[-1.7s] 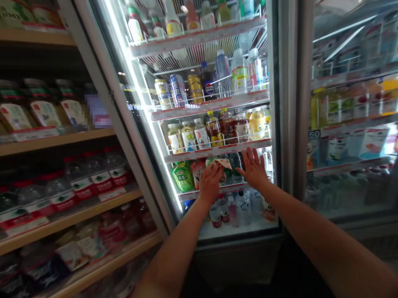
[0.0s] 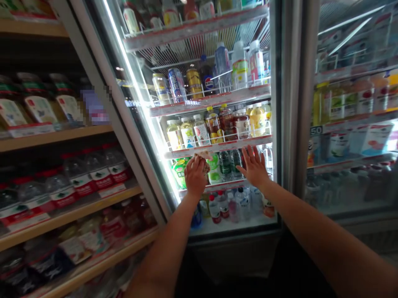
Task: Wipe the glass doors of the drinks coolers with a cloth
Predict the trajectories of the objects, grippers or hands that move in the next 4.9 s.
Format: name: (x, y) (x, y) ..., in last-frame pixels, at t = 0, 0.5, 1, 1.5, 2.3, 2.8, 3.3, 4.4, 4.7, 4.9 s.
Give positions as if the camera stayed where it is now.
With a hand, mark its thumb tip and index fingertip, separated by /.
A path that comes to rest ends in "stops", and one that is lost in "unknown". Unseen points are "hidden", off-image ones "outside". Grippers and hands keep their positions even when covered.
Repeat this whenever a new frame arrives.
crumpled beige cloth: (203, 159) (202, 173) (189, 176) (188, 165) (190, 157) (199, 155) (207, 155) (205, 154) (206, 153) (204, 150)
left hand: (204, 169)/(206, 160) (197, 182)/(201, 175) (190, 179)/(193, 173) (190, 175)/(191, 169) (190, 166)/(193, 159) (197, 164)/(200, 157) (204, 164)/(207, 157) (204, 162)/(207, 155) (203, 161)/(208, 154) (202, 161)/(206, 152)

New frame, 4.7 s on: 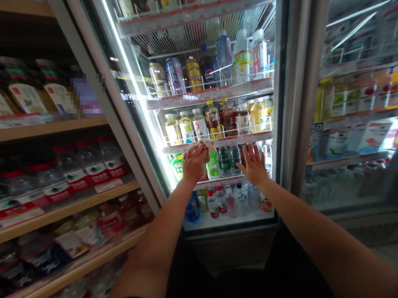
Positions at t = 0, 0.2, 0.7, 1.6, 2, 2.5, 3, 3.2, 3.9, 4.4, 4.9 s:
crumpled beige cloth: (206, 148) (203, 145) (215, 150) (213, 158) (206, 163) (216, 162) (220, 156) (219, 158) (221, 160) (220, 151) (202, 138)
left hand: (202, 156)/(208, 149) (201, 155)/(205, 147) (211, 160)/(216, 152) (208, 165)/(214, 157) (203, 167)/(205, 158) (188, 165)/(187, 153) stops
right hand: (238, 163)/(245, 146) (238, 163)/(245, 146) (238, 164)/(245, 147) (219, 163)/(213, 150) (211, 173)/(203, 160) (222, 163)/(219, 159) (228, 157)/(223, 151) (227, 158)/(222, 153) (230, 158)/(221, 153) (228, 151)/(219, 145) (211, 140)/(201, 132)

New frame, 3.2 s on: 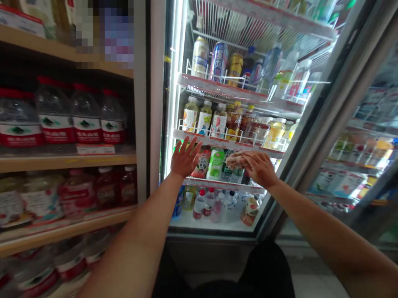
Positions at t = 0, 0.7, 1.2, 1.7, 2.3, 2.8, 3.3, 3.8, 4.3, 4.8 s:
crumpled beige cloth: (236, 161) (235, 162) (239, 154) (229, 134) (219, 127) (223, 128) (231, 129) (241, 120) (259, 122) (265, 144)
right hand: (244, 162)/(240, 156) (246, 164)/(239, 156) (248, 156)/(241, 147) (237, 139)/(231, 128) (228, 132)/(219, 118) (231, 132)/(223, 120) (239, 132)/(231, 120) (242, 130)/(243, 111) (267, 129)/(263, 114) (275, 147)/(268, 137)

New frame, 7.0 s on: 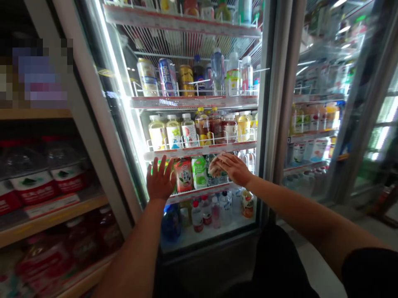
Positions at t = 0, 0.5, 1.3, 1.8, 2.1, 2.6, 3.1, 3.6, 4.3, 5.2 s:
crumpled beige cloth: (216, 166) (225, 176) (217, 178) (204, 181) (200, 184) (200, 181) (210, 173) (219, 176) (218, 172) (212, 174)
right hand: (223, 169)/(214, 164) (232, 176)/(224, 170) (223, 178)/(214, 172) (209, 182)/(200, 176) (204, 184)/(197, 179) (205, 183)/(196, 179) (217, 174)/(208, 169) (224, 176)/(215, 173) (224, 174)/(216, 170) (218, 174)/(209, 169)

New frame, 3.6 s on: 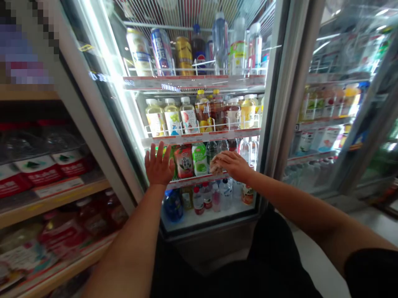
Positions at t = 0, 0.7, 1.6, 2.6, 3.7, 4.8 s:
crumpled beige cloth: (218, 164) (217, 160) (211, 162) (211, 157) (198, 135) (196, 136)
right hand: (223, 164)/(214, 160) (223, 162)/(215, 157) (217, 161)/(208, 157) (215, 156)/(205, 152) (206, 139)/(198, 130) (201, 140)/(192, 133)

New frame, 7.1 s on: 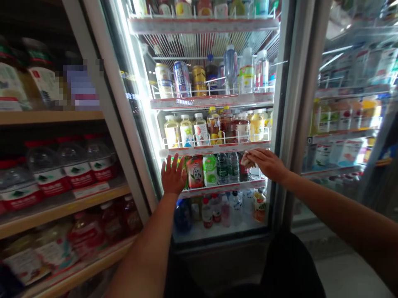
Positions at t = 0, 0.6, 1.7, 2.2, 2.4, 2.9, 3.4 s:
crumpled beige cloth: (249, 160) (238, 163) (202, 177) (217, 179) (226, 174) (246, 177) (253, 167)
right hand: (256, 159)/(247, 155) (243, 166)/(234, 161) (202, 183)/(196, 176) (220, 182)/(211, 176) (231, 178)/(221, 173) (251, 178)/(241, 174) (257, 167)/(250, 163)

